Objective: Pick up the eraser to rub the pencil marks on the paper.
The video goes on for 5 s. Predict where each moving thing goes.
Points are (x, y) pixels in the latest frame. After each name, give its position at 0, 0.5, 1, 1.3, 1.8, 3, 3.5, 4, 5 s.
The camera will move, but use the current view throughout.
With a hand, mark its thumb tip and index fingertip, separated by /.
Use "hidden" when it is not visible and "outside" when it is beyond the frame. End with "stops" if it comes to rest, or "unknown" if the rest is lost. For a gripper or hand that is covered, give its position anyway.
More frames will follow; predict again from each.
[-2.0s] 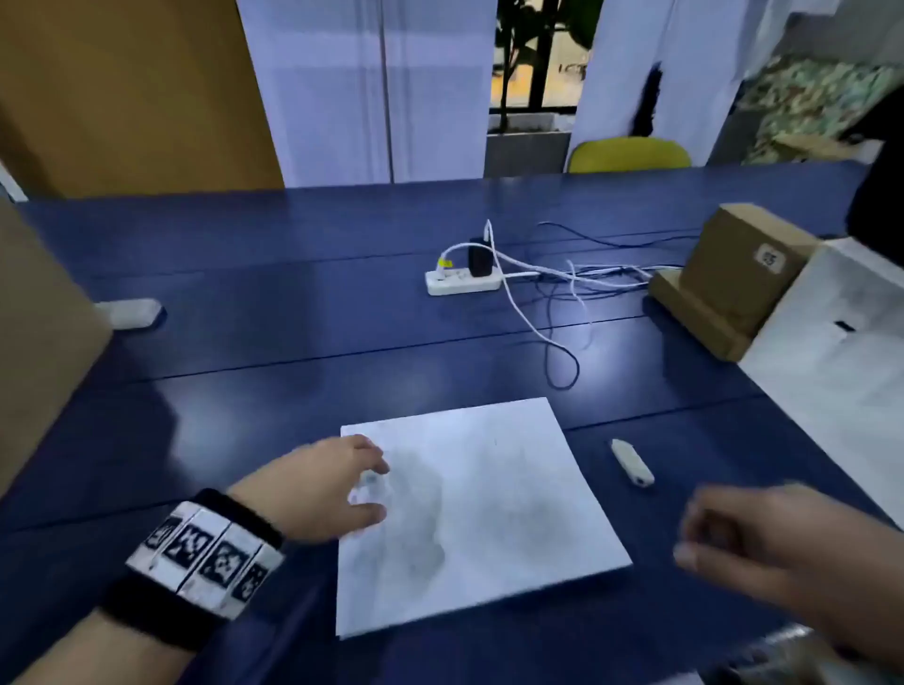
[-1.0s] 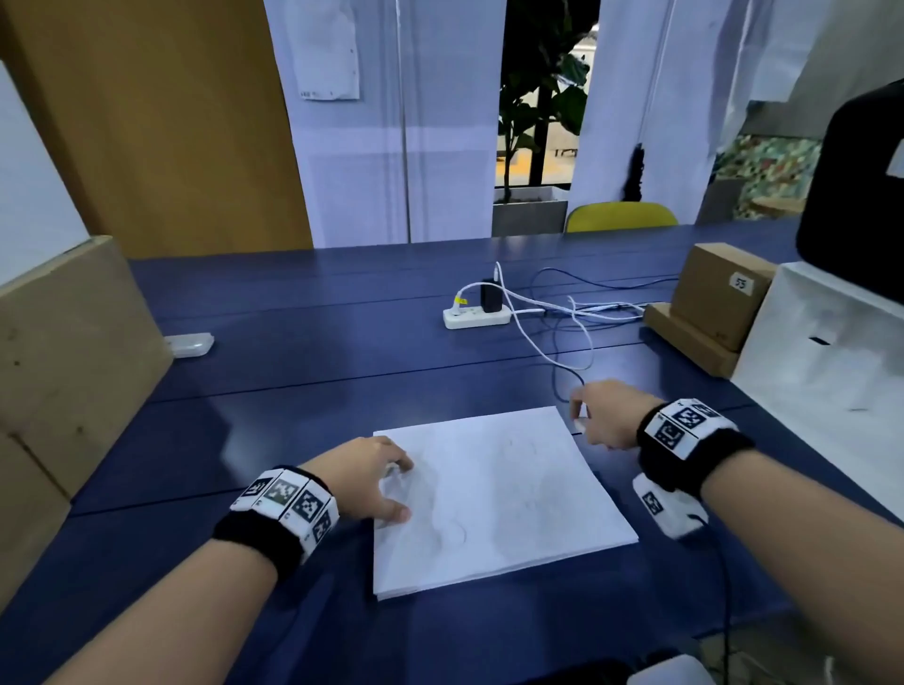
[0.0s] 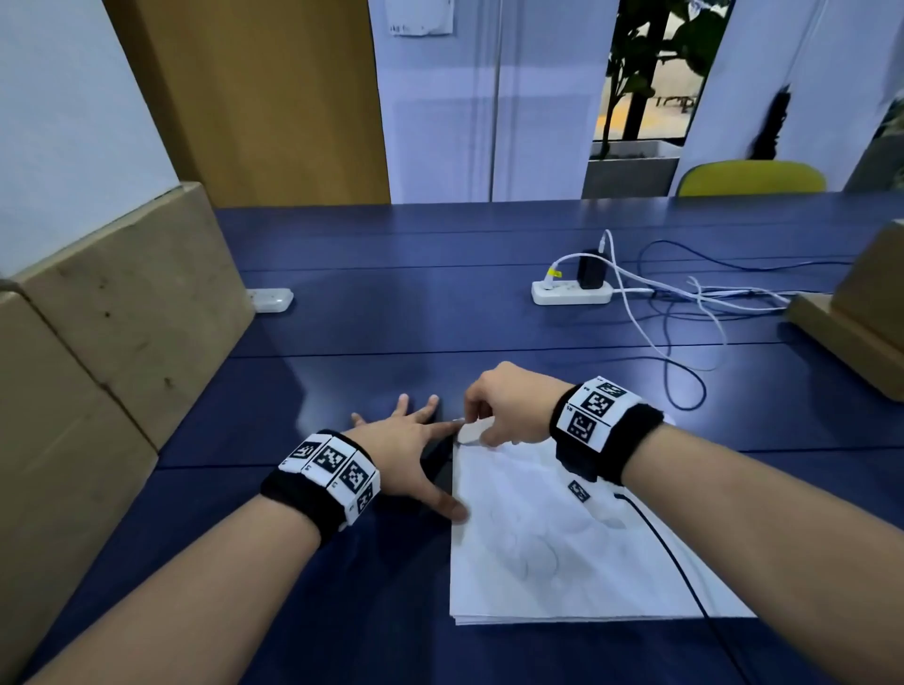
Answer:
small white eraser: (476, 429) (481, 422) (479, 424) (475, 442) (477, 427) (488, 470) (494, 466) (492, 453) (490, 416)
right hand: (481, 437)/(474, 426) (491, 426)/(476, 415) (491, 430)/(476, 423) (487, 450)/(472, 443) (483, 436)/(474, 426) (498, 479)/(491, 465) (501, 476)/(501, 461) (497, 461)/(497, 449) (487, 426)/(493, 416)

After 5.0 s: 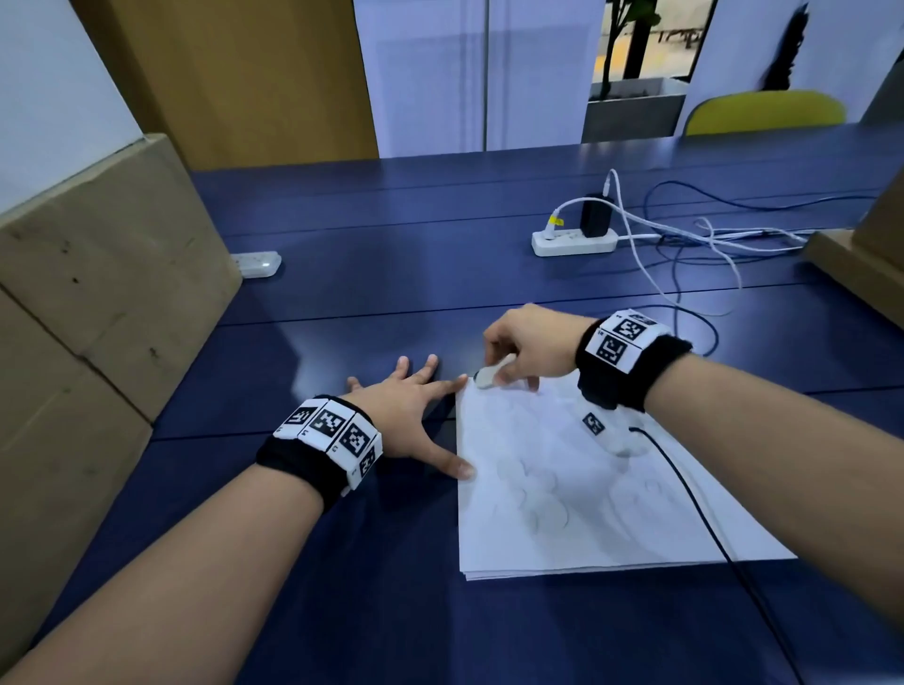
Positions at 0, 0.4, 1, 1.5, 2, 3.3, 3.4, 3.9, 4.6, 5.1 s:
small white eraser: (493, 371) (492, 384) (500, 380) (501, 403) (508, 428) (506, 401) (517, 434) (521, 430) (509, 367) (509, 371)
right hand: (490, 382)/(496, 371) (496, 397)/(496, 385) (502, 388)/(508, 377) (508, 410)/(511, 396) (515, 429)/(512, 416) (510, 409)/(514, 396) (524, 437)/(520, 425) (531, 434)/(524, 424) (505, 376)/(515, 365) (508, 378)/(516, 367)

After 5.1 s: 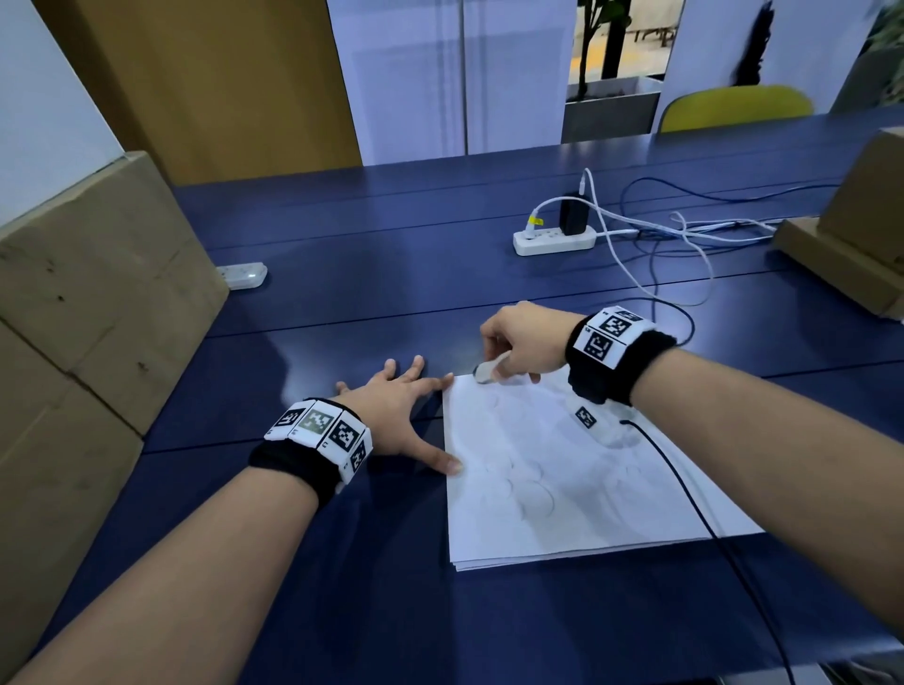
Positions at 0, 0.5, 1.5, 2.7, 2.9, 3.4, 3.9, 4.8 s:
small white eraser: (492, 367) (495, 373) (510, 421) (494, 364) (510, 416) (508, 415) (500, 356) (520, 420)
left hand: (460, 473)/(449, 376) (461, 473)/(450, 374) (459, 474)/(449, 376) (464, 473)/(457, 384) (470, 464)/(458, 391) (475, 462)/(455, 398) (477, 466)/(462, 397) (476, 467)/(471, 390)
right hand: (491, 375)/(498, 363) (497, 384)/(502, 370) (518, 424)/(514, 412) (500, 374)/(501, 363) (518, 420)/(510, 407) (518, 422)/(510, 408) (500, 366)/(503, 357) (531, 426)/(523, 415)

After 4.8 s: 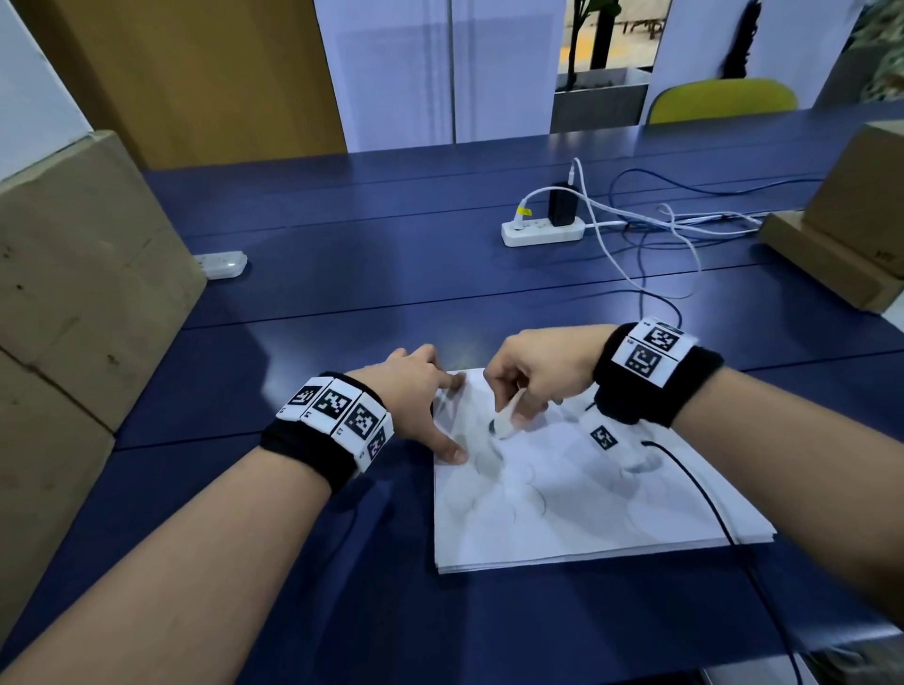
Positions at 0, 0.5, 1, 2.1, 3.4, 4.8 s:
small white eraser: (508, 414) (498, 397) (498, 363) (509, 410) (514, 405) (511, 356)
left hand: (463, 461)/(458, 383) (463, 461)/(457, 383) (466, 461)/(457, 382) (466, 465)/(458, 382) (486, 446)/(454, 394) (482, 447)/(454, 398)
right hand: (520, 420)/(511, 409) (507, 407)/(503, 393) (498, 378)/(503, 365) (515, 414)/(510, 402) (523, 408)/(517, 396) (511, 361)/(512, 351)

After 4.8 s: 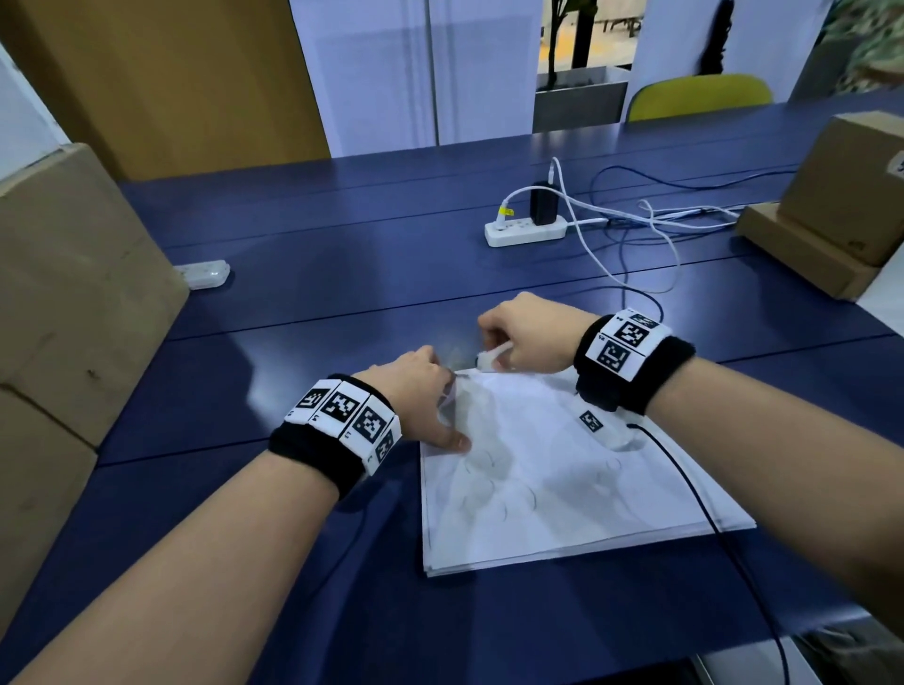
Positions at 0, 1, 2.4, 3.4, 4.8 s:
small white eraser: (494, 356) (501, 360) (520, 414) (504, 359) (511, 411)
left hand: (468, 448)/(440, 400) (468, 447)/(472, 371) (485, 457)/(472, 369) stops
right hand: (495, 361)/(495, 351) (507, 366)/(510, 353) (531, 417)/(526, 406) (508, 367)/(510, 356) (521, 418)/(521, 404)

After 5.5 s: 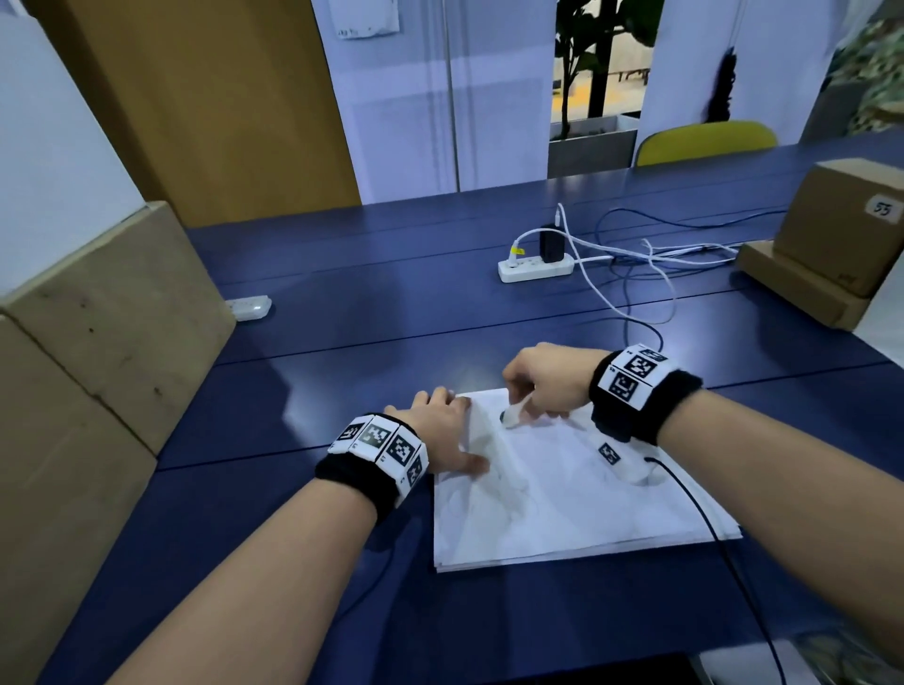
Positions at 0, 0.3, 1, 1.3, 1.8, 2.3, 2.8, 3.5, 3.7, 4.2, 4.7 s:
small white eraser: (517, 411) (520, 423) (463, 486) (455, 483) (458, 508) (464, 521) (457, 482) (457, 468) (460, 491) (464, 456) (474, 448)
left hand: (491, 467)/(462, 402) (485, 469)/(459, 402) (449, 539)/(446, 436) (449, 536)/(447, 436) (448, 544)/(447, 434) (447, 549)/(448, 432) (448, 548)/(447, 436) (447, 549)/(449, 438) (448, 550)/(446, 439) stops
right hand: (519, 418)/(525, 405) (515, 433)/(532, 419) (470, 484)/(461, 474) (460, 476)/(456, 474) (464, 493)/(457, 492) (470, 510)/(464, 508) (459, 473)/(455, 469) (458, 465)/(455, 462) (463, 478)/(460, 476) (465, 451)/(462, 446) (477, 446)/(477, 442)

